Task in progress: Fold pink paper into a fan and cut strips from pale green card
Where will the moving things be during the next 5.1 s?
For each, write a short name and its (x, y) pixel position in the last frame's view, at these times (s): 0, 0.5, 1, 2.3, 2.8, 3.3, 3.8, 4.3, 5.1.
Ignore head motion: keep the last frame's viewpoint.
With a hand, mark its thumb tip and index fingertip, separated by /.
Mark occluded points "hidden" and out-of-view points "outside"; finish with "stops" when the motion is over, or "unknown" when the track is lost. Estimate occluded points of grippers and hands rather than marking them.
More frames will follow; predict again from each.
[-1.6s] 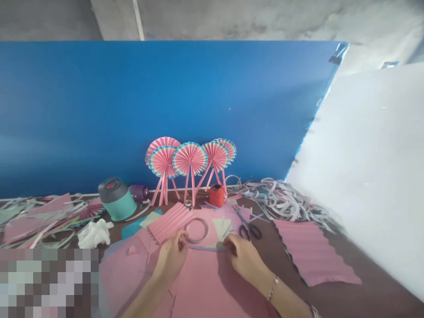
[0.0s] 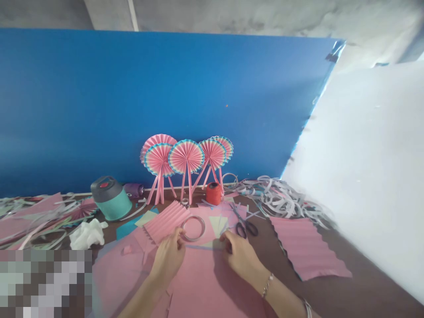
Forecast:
thin pale blue paper strip: (203, 247) (203, 248) (207, 249) (214, 251) (211, 252) (213, 254) (211, 263) hidden hidden
pale green card: (218, 227) (218, 227) (218, 227) (218, 227) (218, 227) (218, 231) (219, 241) (230, 216) (237, 216)
flat pink paper sheet: (201, 284) (201, 284) (201, 284) (201, 284) (201, 284) (219, 295) (214, 301) (212, 301) (209, 303)
left hand: (177, 245)/(185, 235) (178, 246)/(188, 242) (196, 263)/(201, 250) (193, 266)/(207, 253) (194, 266)/(207, 256) (193, 272)/(206, 253) (192, 265)/(199, 267) unknown
right hand: (231, 253)/(221, 244) (232, 252)/(221, 243) (233, 252)/(222, 245) (241, 241)/(231, 240) (232, 240)/(225, 238) (227, 239)/(225, 234) (227, 236)/(224, 240) (246, 217)/(248, 205) (241, 227)/(235, 224)

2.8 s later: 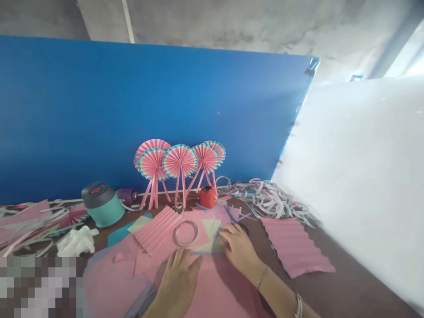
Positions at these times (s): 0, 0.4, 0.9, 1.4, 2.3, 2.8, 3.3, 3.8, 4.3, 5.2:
thin pale blue paper strip: (203, 253) (205, 255) (203, 264) hidden hidden (210, 282) stops
pale green card: (211, 233) (211, 233) (212, 243) (222, 218) (228, 217) (186, 225) (184, 234) (183, 236) (186, 232) (207, 254)
flat pink paper sheet: (207, 288) (209, 290) (205, 293) (203, 293) (198, 295) stops
left hand: (188, 270)/(201, 259) (186, 277)/(199, 257) (186, 269)/(193, 271) unknown
right hand: (225, 242)/(218, 240) (220, 241)/(218, 237) (220, 238)/(217, 243) (238, 219)/(240, 207) (233, 228)/(227, 225) (237, 227)/(236, 231) (238, 223)/(236, 212) (240, 213)/(238, 209) (229, 222)/(226, 212) (226, 222)/(230, 213)

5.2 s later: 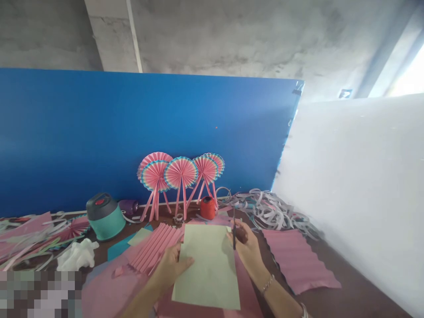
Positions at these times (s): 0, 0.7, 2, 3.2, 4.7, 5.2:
pale green card: (207, 267) (179, 227) (181, 229) (182, 230) (182, 230) (185, 232)
black-handled scissors: (235, 231) (222, 246) stops
left hand: (197, 258)/(198, 252) (170, 231)/(170, 227) (172, 233)/(173, 230) (173, 234)/(173, 230) (173, 234)/(172, 229) (177, 235)/(176, 231)
right hand: (226, 234)/(231, 224) (216, 256)/(219, 250) (213, 257)/(216, 252) (214, 256)/(216, 252) (214, 257)/(216, 252) (214, 254)/(217, 248)

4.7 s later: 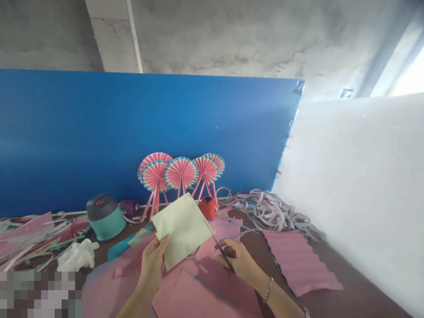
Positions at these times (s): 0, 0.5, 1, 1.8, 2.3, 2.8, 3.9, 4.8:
pale green card: (182, 231) (185, 233) (189, 235) (189, 236) (190, 236) (191, 237) (197, 243) (197, 244)
left hand: (173, 235)/(172, 230) (177, 236)/(176, 231) (179, 238)/(180, 235) (179, 238)/(181, 235) (180, 238)/(181, 235) (181, 240)/(181, 235) (186, 243)/(188, 241) (187, 245)/(187, 242)
right hand: (214, 258)/(216, 253) (215, 255)/(217, 249) (215, 256)/(216, 251) (214, 255)/(214, 246) (215, 258)/(216, 237) (216, 260)/(218, 233) (222, 252)/(227, 225) (219, 251)/(227, 224)

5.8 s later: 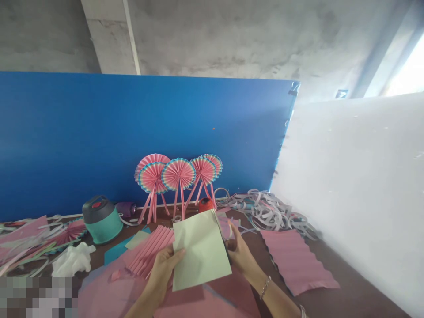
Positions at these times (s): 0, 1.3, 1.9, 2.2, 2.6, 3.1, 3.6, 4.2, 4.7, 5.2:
pale green card: (200, 250) (201, 254) (202, 255) (184, 236) (174, 230) (178, 232) stops
black-handled scissors: (224, 240) (225, 241) (226, 239) (223, 239) (215, 252) (216, 251) stops
left hand: (187, 250)/(189, 246) (190, 251)/(192, 249) (191, 252)/(193, 248) (175, 240)/(176, 234) (168, 236)/(167, 229) (171, 237)/(170, 230) (171, 236)/(170, 230) (171, 237)/(170, 230) (172, 238)/(170, 230) (173, 238)/(173, 233)
right hand: (218, 248)/(228, 224) (220, 247)/(226, 223) (221, 245)/(225, 224) (217, 247)/(220, 229) (210, 265)/(208, 253) (211, 262)/(209, 254) stops

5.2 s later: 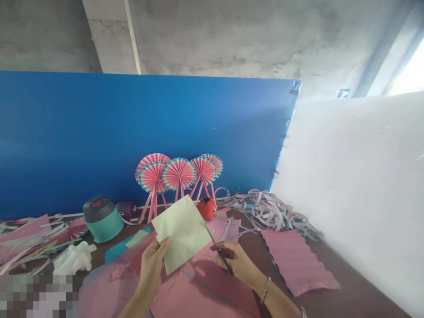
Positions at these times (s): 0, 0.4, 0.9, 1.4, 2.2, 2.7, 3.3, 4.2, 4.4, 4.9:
pale green card: (181, 233) (186, 237) (186, 237) (187, 237) (187, 238) (187, 238) (190, 241) (194, 245) stops
left hand: (173, 238)/(173, 232) (178, 240)/(179, 235) (177, 239)/(179, 234) (178, 240)/(178, 236) (179, 241)/(178, 237) (178, 240)/(178, 237) (181, 243)/(183, 240) stops
right hand: (211, 259)/(210, 253) (211, 258)/(210, 252) (211, 259)/(210, 253) (211, 260)/(210, 254) (211, 258)/(210, 253) (211, 259)/(209, 254) (212, 261)/(212, 236) (218, 254)/(224, 226) stops

